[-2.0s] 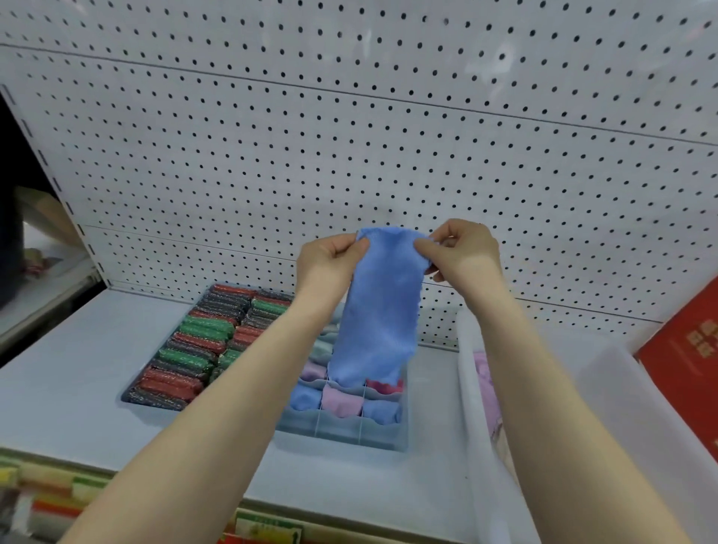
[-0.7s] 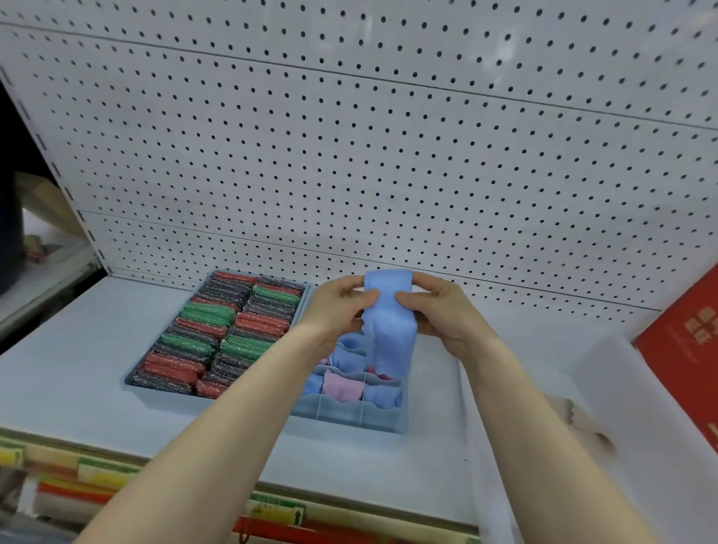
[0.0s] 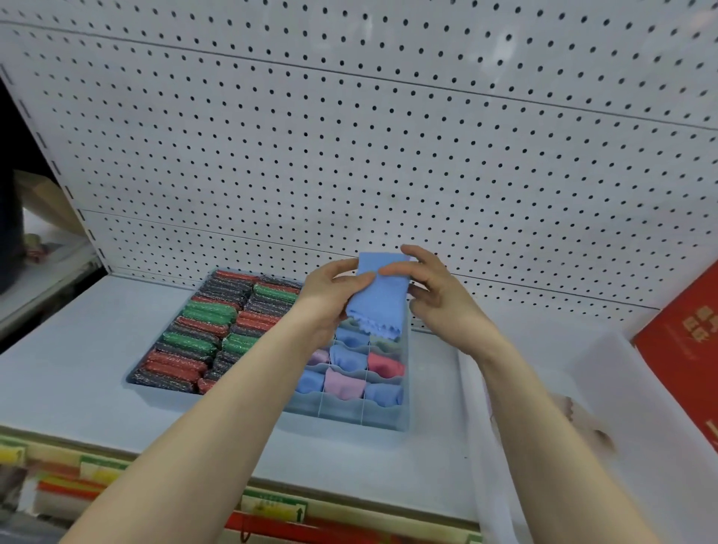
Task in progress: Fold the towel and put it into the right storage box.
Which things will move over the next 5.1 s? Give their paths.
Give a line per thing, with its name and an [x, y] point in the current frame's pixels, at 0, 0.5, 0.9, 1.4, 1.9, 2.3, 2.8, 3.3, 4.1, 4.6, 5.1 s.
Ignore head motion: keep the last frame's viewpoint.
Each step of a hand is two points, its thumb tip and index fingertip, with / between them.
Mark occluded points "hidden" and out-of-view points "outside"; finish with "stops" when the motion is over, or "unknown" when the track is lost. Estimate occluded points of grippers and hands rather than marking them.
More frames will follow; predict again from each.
blue towel: [379, 294] [375, 291] [372, 304] [349, 338] [314, 362] [294, 389] [282, 400] [279, 402] [306, 405] stops
beige towel: [583, 424] [583, 424] [583, 424] [583, 424] [583, 424] [583, 424] [583, 424] [583, 424] [583, 424] [517, 334] [485, 305]
left hand: [371, 275]/[363, 266] [354, 258]/[373, 285] [356, 292]/[362, 279] [347, 329]/[350, 320] [310, 359]/[317, 348] [277, 393]/[283, 375] [273, 398]/[278, 380] [269, 388]/[276, 380] [448, 338]/[454, 324] [514, 340]/[495, 283] [481, 248]/[480, 240]
right hand: [416, 304]/[383, 271] [387, 286]/[387, 304] [391, 295]/[378, 281] [384, 322]/[358, 314] [354, 361]/[328, 353] [320, 399]/[321, 386] [310, 400]/[308, 398] [305, 404]/[302, 401] [527, 363]/[525, 362] [526, 312]/[527, 309] [513, 236]/[488, 247]

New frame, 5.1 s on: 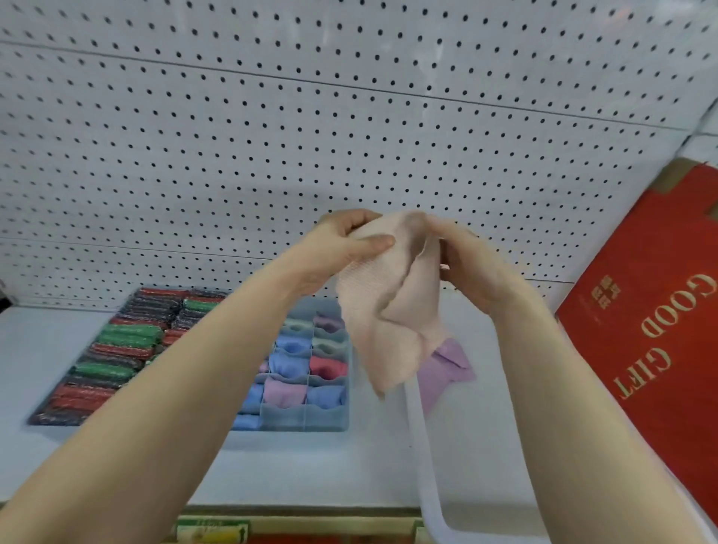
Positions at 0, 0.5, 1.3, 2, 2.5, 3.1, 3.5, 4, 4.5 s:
beige towel: [390, 297] [348, 259] [344, 287] [311, 324] [327, 310] [315, 284] [321, 325] [309, 268] [312, 283]
left hand: [391, 241]/[392, 234] [289, 190]/[282, 188] [296, 285]/[294, 262] [289, 253]/[308, 249] [318, 263]/[328, 216] [293, 239]/[293, 226] [286, 245]/[286, 247] [278, 207]/[284, 221] [308, 214]/[304, 227]
right hand: [418, 227]/[401, 240] [423, 221]/[419, 222] [370, 205]/[391, 235] [319, 286]/[315, 288] [326, 259]/[338, 250] [352, 232]/[360, 234] [348, 241]/[361, 251] [353, 219]/[354, 224] [332, 220]/[339, 236]

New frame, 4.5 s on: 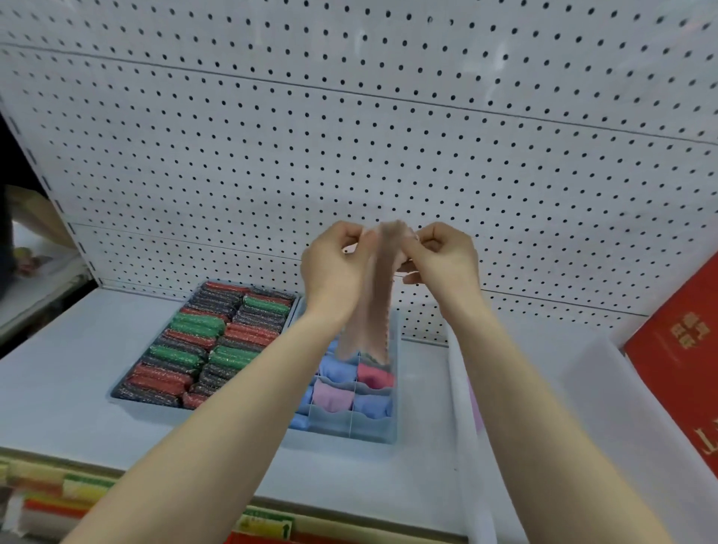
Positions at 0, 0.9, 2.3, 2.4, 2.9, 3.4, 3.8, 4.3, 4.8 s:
beige towel: [376, 294] [384, 287] [364, 287] [358, 281] [358, 286] [338, 336] [325, 387] [332, 411] [322, 422]
left hand: [380, 227]/[375, 239] [372, 265]/[374, 267] [353, 298]/[348, 280] [347, 291]/[343, 276] [345, 312]/[348, 281] [324, 349]/[325, 323] [300, 371]/[311, 375] [291, 410]/[301, 395] [285, 408]/[295, 405]
right hand: [401, 234]/[407, 251] [387, 284]/[383, 281] [391, 307]/[372, 273] [390, 322]/[363, 291] [373, 291]/[385, 284] [350, 342]/[352, 333] [339, 395]/[332, 389] [338, 420]/[338, 406] [312, 417]/[332, 421]

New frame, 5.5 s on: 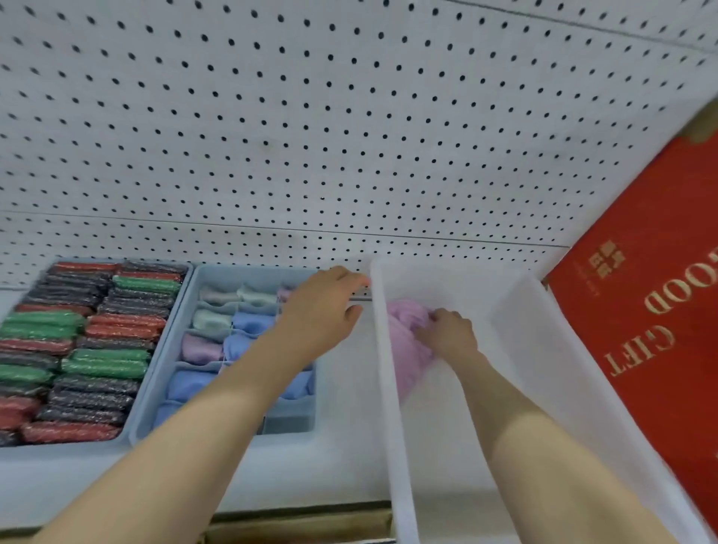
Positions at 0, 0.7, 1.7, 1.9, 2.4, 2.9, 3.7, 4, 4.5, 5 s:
lilac-pink towel: [408, 340] [415, 239] [260, 256] [265, 285] [287, 285] [263, 303] [289, 300] [263, 299] [236, 315] [267, 286]
left hand: [356, 301]/[367, 275] [390, 200]/[395, 200] [191, 160]/[205, 159] [276, 225]/[257, 181] [205, 252]/[213, 249] [213, 227]/[224, 219] [252, 248]/[246, 196] [231, 232]/[241, 208] [212, 227]/[220, 209] [227, 208]/[232, 229]
right hand: [421, 328]/[431, 323] [425, 194]/[423, 193] [330, 202]/[347, 208] [290, 204]/[304, 215] [335, 184]/[319, 183] [271, 247]/[283, 241] [294, 217]/[291, 213] [298, 234]/[295, 223] [297, 226]/[298, 230] [299, 193]/[299, 193]

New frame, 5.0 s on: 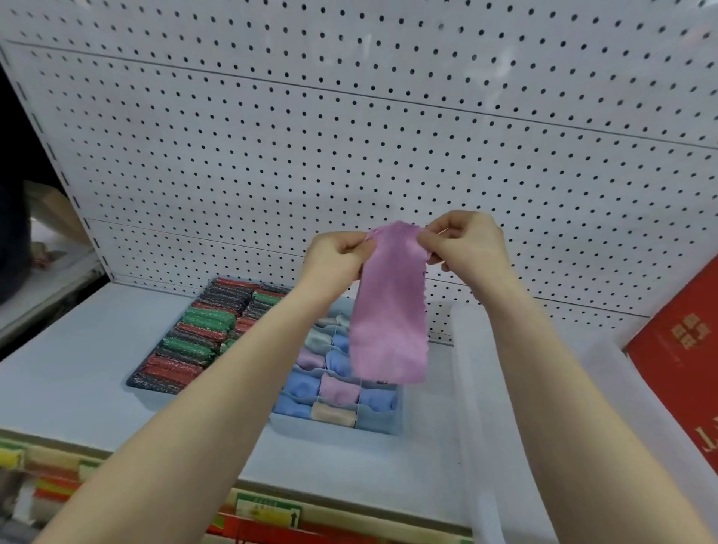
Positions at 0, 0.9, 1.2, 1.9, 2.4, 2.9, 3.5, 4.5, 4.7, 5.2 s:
lilac-pink towel: [392, 303] [386, 286] [399, 329] [401, 286] [371, 269] [374, 284] [363, 271] [348, 356] [341, 375] [368, 416]
left hand: [375, 246]/[373, 261] [362, 221]/[370, 225] [381, 303]/[383, 294] [370, 249]/[393, 232] [364, 270]/[347, 262] [360, 276]/[363, 277] [350, 288]/[356, 267] [329, 343]/[342, 339] [333, 366]/[338, 360] [341, 416]/[347, 416]
right hand: [424, 240]/[424, 240] [388, 285]/[386, 277] [399, 301]/[393, 288] [406, 264]/[398, 263] [388, 295]/[375, 262] [382, 276]/[381, 266] [369, 284]/[369, 276] [364, 362]/[364, 351] [371, 382]/[356, 376] [379, 417]/[372, 410]

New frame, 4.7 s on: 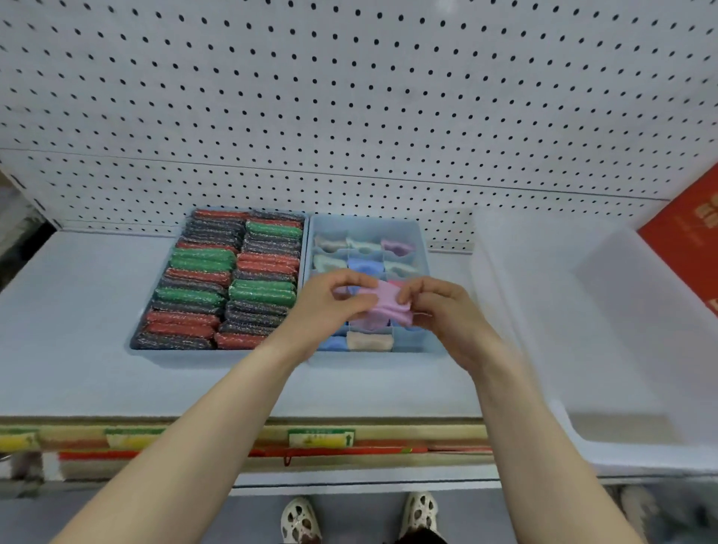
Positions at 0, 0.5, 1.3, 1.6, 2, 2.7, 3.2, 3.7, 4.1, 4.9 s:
lilac-pink towel: [384, 304] [409, 339] [401, 345] [417, 349] stops
left hand: [371, 295]/[376, 287] [383, 343]/[388, 342] [375, 342]/[381, 339] [349, 258]/[359, 247] [368, 246]/[367, 243] [336, 247]/[344, 244] [335, 244]/[341, 240] [337, 263]/[340, 258] [362, 269]/[366, 257] [355, 288]/[364, 284]
right hand: [413, 306]/[401, 302] [420, 338]/[411, 332] [391, 345]/[407, 341] [412, 248]/[402, 240] [391, 240]/[387, 241] [369, 252]/[366, 242] [366, 245]/[362, 235] [358, 268]/[362, 269] [396, 270]/[390, 262] [409, 288]/[397, 284]

